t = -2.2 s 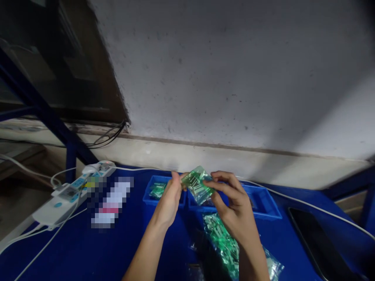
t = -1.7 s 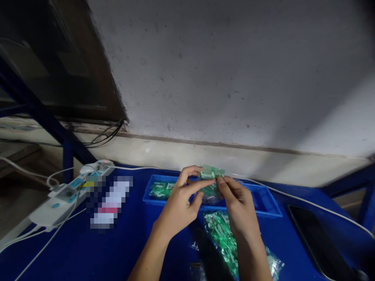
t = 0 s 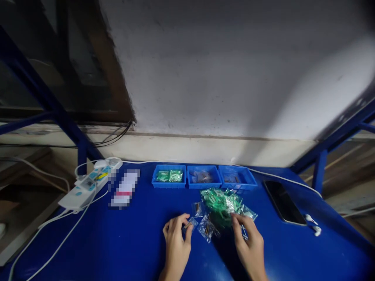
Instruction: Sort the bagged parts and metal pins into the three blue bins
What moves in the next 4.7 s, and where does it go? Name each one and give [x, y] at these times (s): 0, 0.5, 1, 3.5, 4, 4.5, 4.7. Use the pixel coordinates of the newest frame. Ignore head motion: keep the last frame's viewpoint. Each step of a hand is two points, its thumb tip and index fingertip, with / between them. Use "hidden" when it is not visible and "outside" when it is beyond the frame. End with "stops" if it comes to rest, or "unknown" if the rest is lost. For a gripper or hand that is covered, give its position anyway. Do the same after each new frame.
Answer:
white earbud: [310, 219] [315, 222] [313, 210] hidden hidden hidden hidden
small clear bag of metal parts: [192, 223] [193, 224] [193, 224] [189, 227] [198, 213] [203, 203] [203, 205]
left hand: [189, 225]/[191, 220] [190, 223]/[187, 209] [190, 224]/[192, 219] [186, 227]/[187, 221] [195, 220]/[201, 225] [198, 205]/[199, 204] [196, 206]/[202, 206]
right hand: [234, 221]/[231, 218] [317, 224]/[325, 218] [315, 212]/[313, 211] [293, 236]/[289, 228] [205, 214]/[203, 205] [208, 213]/[202, 207] [206, 204]/[203, 202]

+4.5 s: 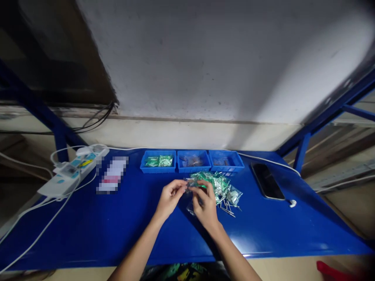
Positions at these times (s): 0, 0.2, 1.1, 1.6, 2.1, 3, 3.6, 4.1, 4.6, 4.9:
small clear bag of metal parts: [190, 185] [190, 187] [186, 179] [185, 181] [188, 179] [184, 181] [198, 161] hidden hidden hidden
left hand: [185, 187]/[187, 186] [183, 188]/[189, 188] [183, 183]/[187, 185] [181, 176]/[185, 178] [186, 189]/[189, 185] [178, 184]/[181, 186] [195, 195]/[195, 186] [182, 187]/[187, 182] [182, 184]/[182, 184] [181, 188]/[184, 191]
right hand: [194, 193]/[189, 189] [193, 186]/[190, 185] [189, 179]/[186, 179] [195, 181]/[187, 178] [194, 175]/[190, 176] [187, 180]/[187, 174] [205, 168]/[203, 158] [197, 185]/[194, 175] [189, 185]/[189, 179] [189, 182]/[187, 178]

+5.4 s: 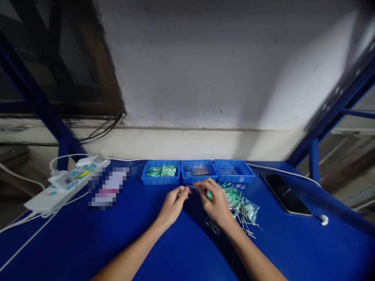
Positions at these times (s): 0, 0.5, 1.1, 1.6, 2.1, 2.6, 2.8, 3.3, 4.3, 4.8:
small clear bag of metal parts: [193, 190] [190, 188] [190, 191] [195, 188] [245, 167] [218, 158] [201, 168] stops
left hand: [189, 189]/[191, 196] [187, 190]/[191, 189] [187, 189]/[189, 190] [186, 194]/[194, 189] [201, 209]/[203, 203] [207, 218]/[208, 204] [199, 212]/[199, 201] [182, 198]/[190, 183] [176, 191]/[182, 183] [177, 193]/[186, 190]
right hand: [201, 188]/[192, 186] [194, 187]/[190, 191] [197, 192]/[187, 186] [193, 188]/[192, 184] [246, 174]/[247, 170] [222, 170]/[219, 163] [206, 174]/[204, 167] [192, 191]/[189, 186] [190, 190]/[190, 191] [222, 165]/[223, 163]

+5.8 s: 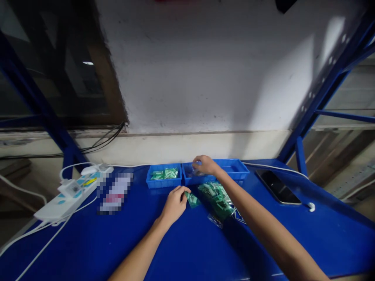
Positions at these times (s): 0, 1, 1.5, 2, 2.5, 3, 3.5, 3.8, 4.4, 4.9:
small bag of green parts: [192, 200] [190, 188] [189, 189] [190, 188] [185, 188] [188, 182] [187, 185] [191, 180] [188, 182] [184, 187]
left hand: [183, 194]/[192, 192] [181, 187]/[186, 181] [183, 190]/[187, 184] [180, 181]/[185, 181] [187, 189]/[185, 185] [185, 188]/[188, 187] [181, 186]/[183, 182] [188, 191]/[192, 188] [184, 188]/[186, 184] [182, 184]/[185, 186]

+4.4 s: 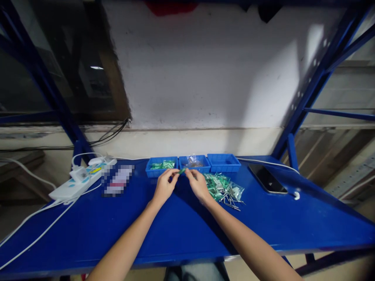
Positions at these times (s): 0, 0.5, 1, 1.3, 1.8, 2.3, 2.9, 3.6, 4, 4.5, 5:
small bag of green parts: [182, 171] [179, 175] [168, 166] stops
pile of green bagged parts and metal pins: [222, 190] [222, 190] [222, 190] [222, 190] [216, 189] [214, 194] [195, 198] stops
thin metal pin: hidden hidden hidden hidden hidden hidden hidden hidden hidden [214, 208] [198, 188]
left hand: [179, 175]/[180, 172] [177, 171]/[180, 174] [169, 166]/[171, 165] [169, 167]/[171, 165] [194, 178]/[196, 174] [215, 185]/[212, 178] [194, 190]/[195, 183] [190, 186]/[191, 178] [225, 238]/[221, 221] [210, 209]/[210, 208] [194, 188]/[198, 189]
right hand: [187, 172]/[184, 174] [186, 177]/[178, 173] [207, 162]/[205, 163] [218, 157]/[218, 158] [223, 178]/[223, 172] [214, 184]/[213, 176] [198, 183]/[198, 184] [209, 177]/[203, 180] [214, 174]/[207, 176] [210, 178]/[205, 180] [200, 190]/[199, 188]

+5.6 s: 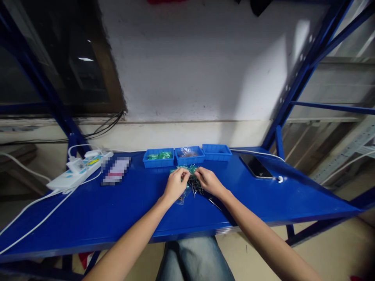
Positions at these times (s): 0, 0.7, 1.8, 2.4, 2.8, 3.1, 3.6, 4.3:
thin metal pin: hidden [217, 193] [192, 165] hidden hidden hidden hidden hidden
thin metal pin: hidden hidden hidden [213, 196] [205, 182] [190, 168] [191, 166] hidden
left hand: [189, 174]/[190, 176] [217, 205]/[216, 204] [187, 164]/[189, 167] [217, 200]/[212, 195] [204, 180]/[204, 183] [187, 167]/[189, 167] [187, 164]/[188, 171] [215, 196]/[213, 192]
right hand: [195, 174]/[195, 176] [215, 156]/[216, 155] [195, 166]/[195, 169] [214, 150]/[217, 149] [203, 158]/[201, 163] [193, 171]/[192, 171] [194, 168]/[193, 166] [210, 155]/[214, 150]

